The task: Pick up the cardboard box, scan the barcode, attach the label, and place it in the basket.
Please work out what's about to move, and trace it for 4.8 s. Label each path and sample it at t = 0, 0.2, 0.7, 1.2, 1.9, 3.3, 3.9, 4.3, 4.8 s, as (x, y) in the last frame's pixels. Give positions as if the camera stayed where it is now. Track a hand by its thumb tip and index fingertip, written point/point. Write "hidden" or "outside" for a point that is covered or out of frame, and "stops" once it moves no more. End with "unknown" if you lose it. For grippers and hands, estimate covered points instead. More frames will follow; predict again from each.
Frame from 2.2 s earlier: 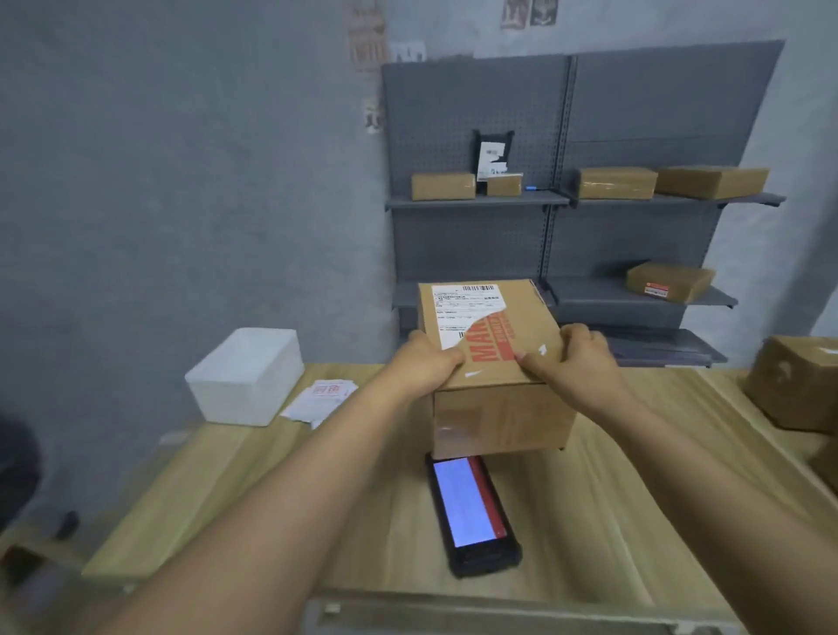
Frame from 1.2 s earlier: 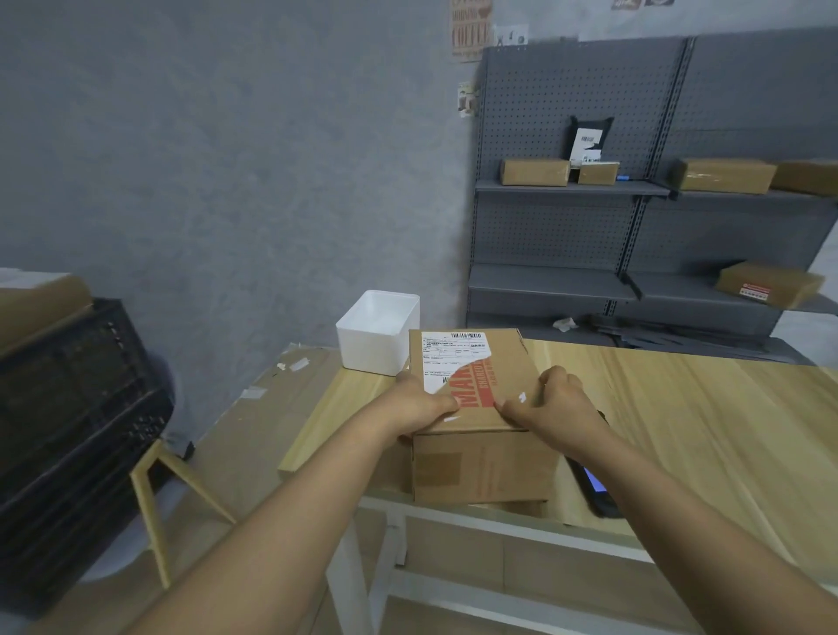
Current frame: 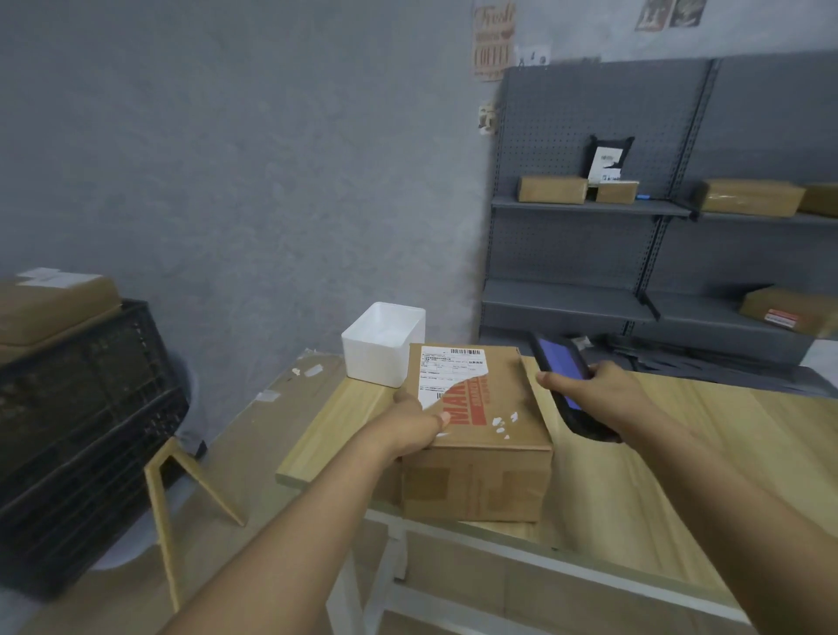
cardboard box with red print: (474, 429) (476, 429) (478, 428) (481, 427) (485, 440) stops
black handheld barcode scanner: (574, 385) (536, 385) (539, 401) (595, 441) (590, 496) hidden hidden hidden hidden
white label with red characters: hidden hidden hidden hidden hidden (450, 365) (470, 312) (460, 319) (467, 301)
glossy label backing paper: hidden hidden hidden hidden hidden hidden (462, 337) (455, 329) (425, 312)
left hand: (444, 408)/(403, 390) (444, 410)/(406, 388) (443, 414)/(407, 390) (445, 411)/(413, 388) (450, 418)/(411, 392) (450, 320)/(455, 319) (463, 328)/(452, 315) (457, 322)/(466, 315) (410, 314)/(424, 309)
right hand: (535, 376)/(573, 396) (503, 387)/(553, 386) (497, 408)/(549, 394) (556, 434)/(607, 445) (551, 486)/(595, 484) (450, 373)/(458, 358) (481, 311)/(485, 307) (460, 316)/(463, 314) (475, 294)/(480, 308)

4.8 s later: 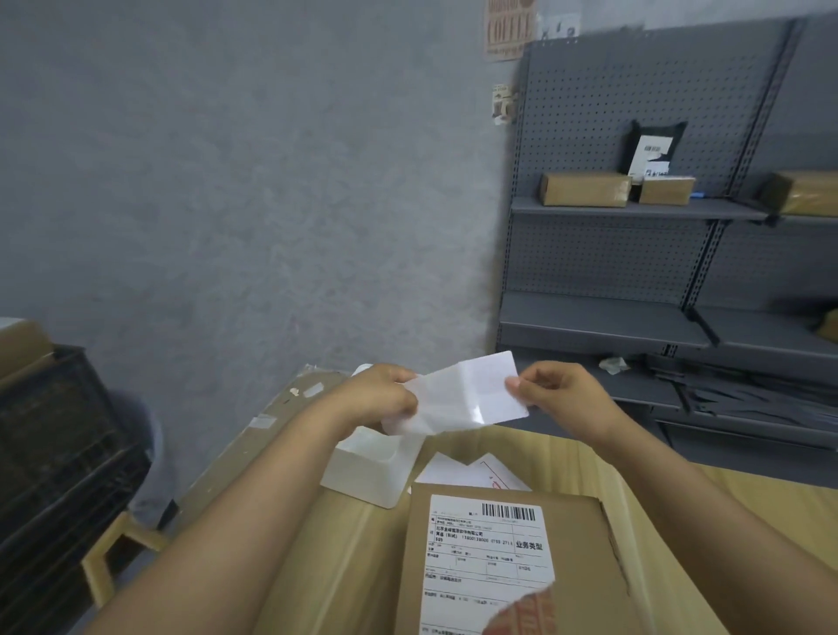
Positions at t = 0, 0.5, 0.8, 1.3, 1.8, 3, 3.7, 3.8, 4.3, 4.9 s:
cardboard box with red print: (513, 573) (513, 573) (513, 573) (513, 573) (513, 573) (513, 573) (513, 573) (513, 573) (527, 611) (127, 630)
white label with red characters: (495, 389) (496, 393) (478, 405) (467, 431) (560, 538) outside outside outside outside hidden
left hand: (407, 405)/(428, 395) (397, 388)/(388, 378) (471, 351)/(476, 387) (482, 400)/(479, 386) (538, 463)/(540, 469) (561, 564)/(545, 557) (562, 618)/(561, 575) (516, 582)/(525, 549) (409, 634)/(392, 612) outside
right hand: (507, 378)/(515, 400) (511, 380)/(515, 394) (480, 397)/(480, 400) (515, 411)/(523, 435) (604, 488)/(594, 509) (607, 583)/(652, 618) (594, 621)/(603, 601) (612, 617)/(622, 586) outside outside/(118, 613)

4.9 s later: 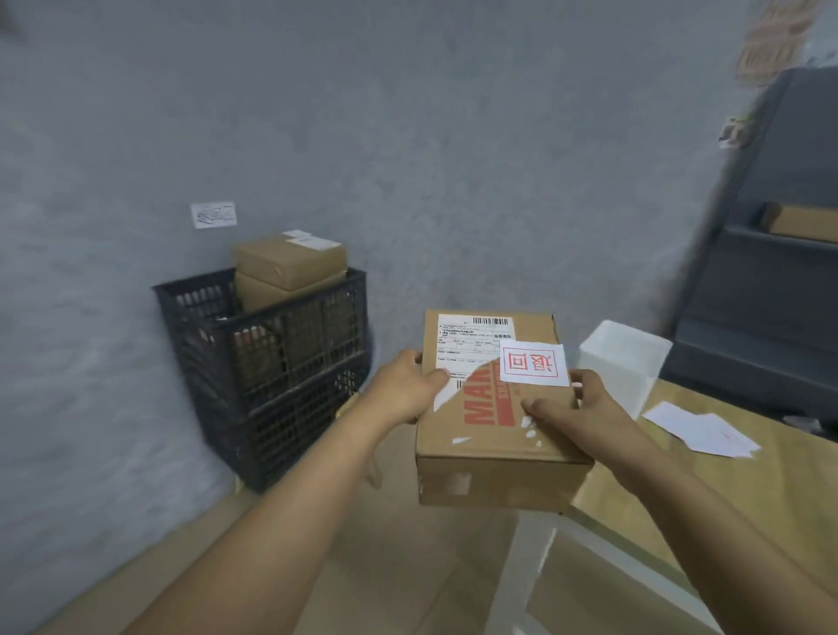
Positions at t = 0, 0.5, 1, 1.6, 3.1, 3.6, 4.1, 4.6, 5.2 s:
cardboard box with red print: (498, 408) (298, 335) (238, 260) (222, 279) (216, 265) (203, 266) hidden hidden hidden
white label with red characters: (533, 363) (263, 273) (236, 215) (222, 239) hidden (215, 252) hidden hidden hidden
left hand: (446, 364)/(434, 359) (232, 303)/(231, 301) (195, 242)/(185, 243) (185, 272)/(183, 274) (246, 267)/(246, 257) (338, 260)/(347, 244) (521, 319)/(540, 298) outside unknown
right hand: (525, 393)/(557, 373) (299, 314)/(327, 297) (249, 246)/(266, 229) (236, 272)/(247, 261) (268, 271)/(266, 260) (372, 278)/(380, 257) (565, 351)/(591, 316) outside unknown

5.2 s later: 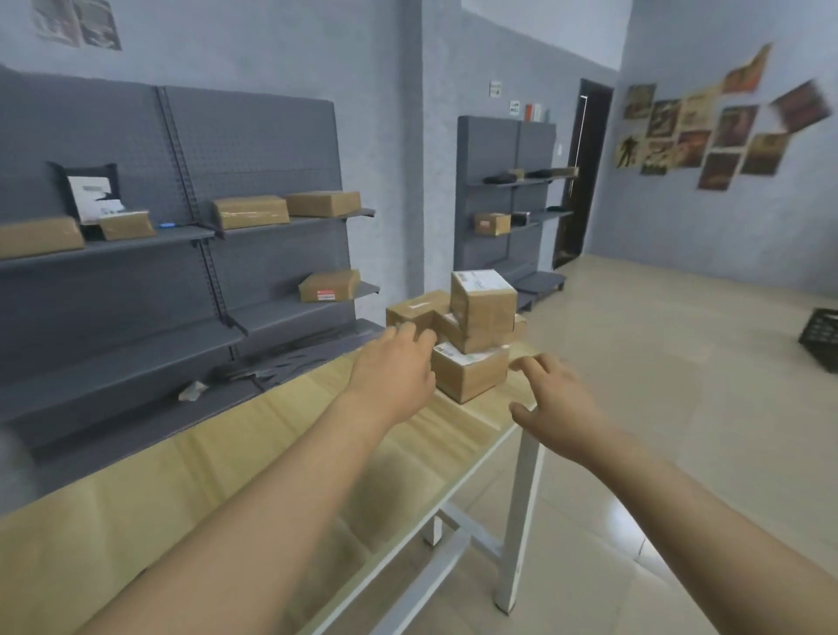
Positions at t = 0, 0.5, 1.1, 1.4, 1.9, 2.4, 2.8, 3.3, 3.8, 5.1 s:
black handheld barcode scanner: (158, 631) (158, 631) (158, 631) (158, 631) (158, 631) (158, 631) (158, 631) (158, 631) (158, 631) (181, 620)
small cube-like cardboard box: (483, 308) (483, 308) (483, 308) (482, 307) (468, 310) (366, 329) (357, 396) (363, 392) (370, 389) (370, 389)
flat cardboard box with shipping label: (474, 333) (474, 333) (474, 333) (485, 334) (485, 328) (441, 337) (434, 354) (350, 404) (121, 497) outside
left hand: (430, 364)/(430, 335) (442, 324)/(433, 305) (440, 317)/(441, 323) (450, 282)/(454, 306) (460, 291)/(460, 308) (354, 323)/(348, 341) (350, 384)/(333, 403) (318, 374)/(330, 386) (61, 508)/(85, 528) outside
right hand: (509, 402)/(509, 362) (528, 330)/(527, 309) (511, 316)/(514, 316) (509, 315)/(511, 324) (502, 312)/(505, 319) (469, 313)/(474, 318) (468, 328)/(466, 334) (382, 355)/(374, 356) (240, 446)/(238, 449) outside/(166, 592)

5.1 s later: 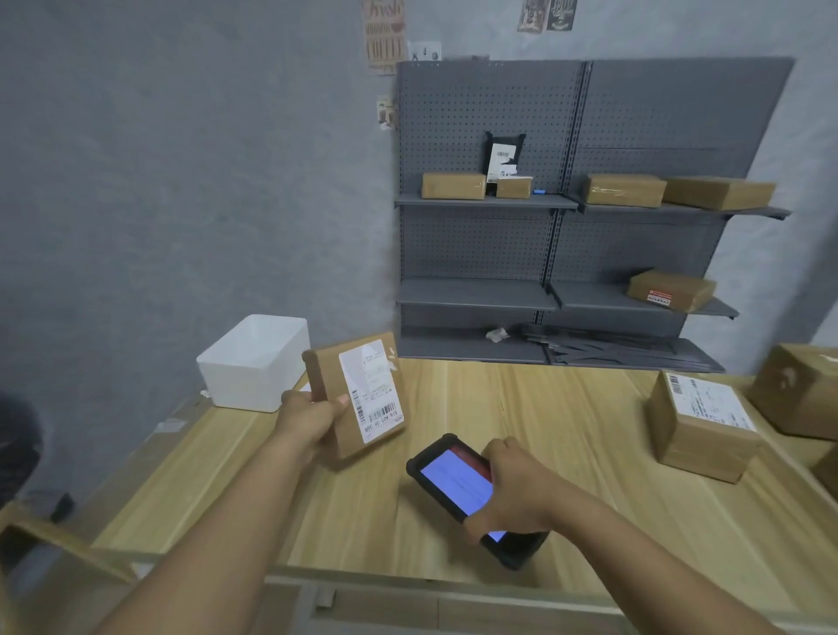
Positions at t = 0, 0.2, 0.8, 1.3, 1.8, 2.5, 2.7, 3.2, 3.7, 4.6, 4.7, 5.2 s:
black handheld barcode scanner: (474, 498) (469, 492) (490, 494) (477, 478) stops
flat cardboard box with shipping label: (360, 394) (358, 393) (385, 474) (393, 481) stops
white label with red characters: hidden hidden (312, 392) (312, 392) (318, 388) (337, 353) (334, 357) (326, 348) (338, 343) (400, 355) (392, 351) (368, 347)
spare label with glossy backing paper: hidden hidden hidden hidden hidden (327, 363) (330, 368) (327, 354) (340, 348) (327, 388) (330, 397) (314, 391)
left hand: (344, 400)/(333, 396) (344, 399)/(333, 394) (354, 454)/(347, 473) (320, 424)/(313, 430) (321, 398)/(307, 388) (335, 358)/(322, 362) (344, 362)/(320, 362) (328, 343)/(333, 347) (337, 340)/(343, 339) (328, 353)/(326, 350) (346, 353)/(342, 347) (357, 349)/(364, 346)
right hand: (462, 527)/(482, 472) (457, 521)/(476, 468) (461, 516)/(500, 470) (438, 427)/(457, 405) (399, 396)/(398, 388) (348, 351)/(362, 350) (340, 341)/(346, 357) (337, 354)/(351, 372) (342, 344)/(348, 364) (420, 356)/(423, 360) (411, 350)/(415, 353) (377, 349)/(391, 346)

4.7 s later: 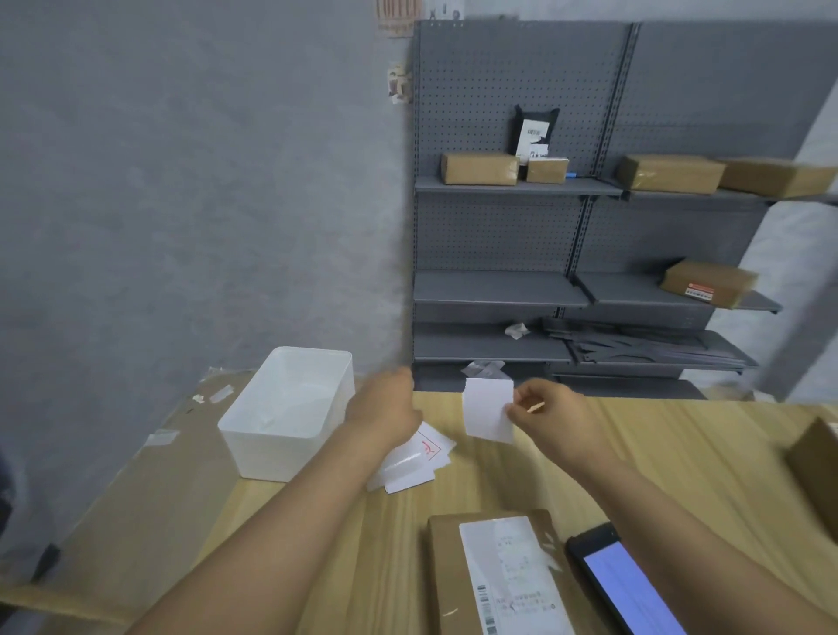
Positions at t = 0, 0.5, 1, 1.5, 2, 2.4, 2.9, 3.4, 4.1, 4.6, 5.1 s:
flat cardboard box with shipping label: (505, 581) (505, 581) (505, 581) (505, 581) (505, 581) (505, 581) (505, 581) (502, 603) outside outside outside
white label with red characters: (488, 408) (468, 414) (468, 485) (462, 526) (469, 534) (472, 531) (465, 531) (462, 543) outside outside outside
spare label with glossy backing paper: (397, 462) (376, 455) (376, 455) (376, 455) (376, 455) (376, 455) (376, 455) (376, 455) (376, 455) hidden hidden
left hand: (416, 405)/(408, 394) (445, 410)/(454, 407) (449, 470)/(442, 471) (440, 522)/(426, 473) (445, 518)/(439, 479) (456, 514)/(438, 478) (460, 528)/(454, 496) (454, 583)/(445, 607) outside outside outside
right hand: (509, 404)/(514, 407) (480, 415)/(488, 403) (501, 479)/(509, 496) (490, 503)/(508, 528) (488, 509)/(507, 525) (483, 509)/(506, 502) (475, 521)/(475, 504) (530, 558)/(550, 551) outside/(153, 600) outside outside

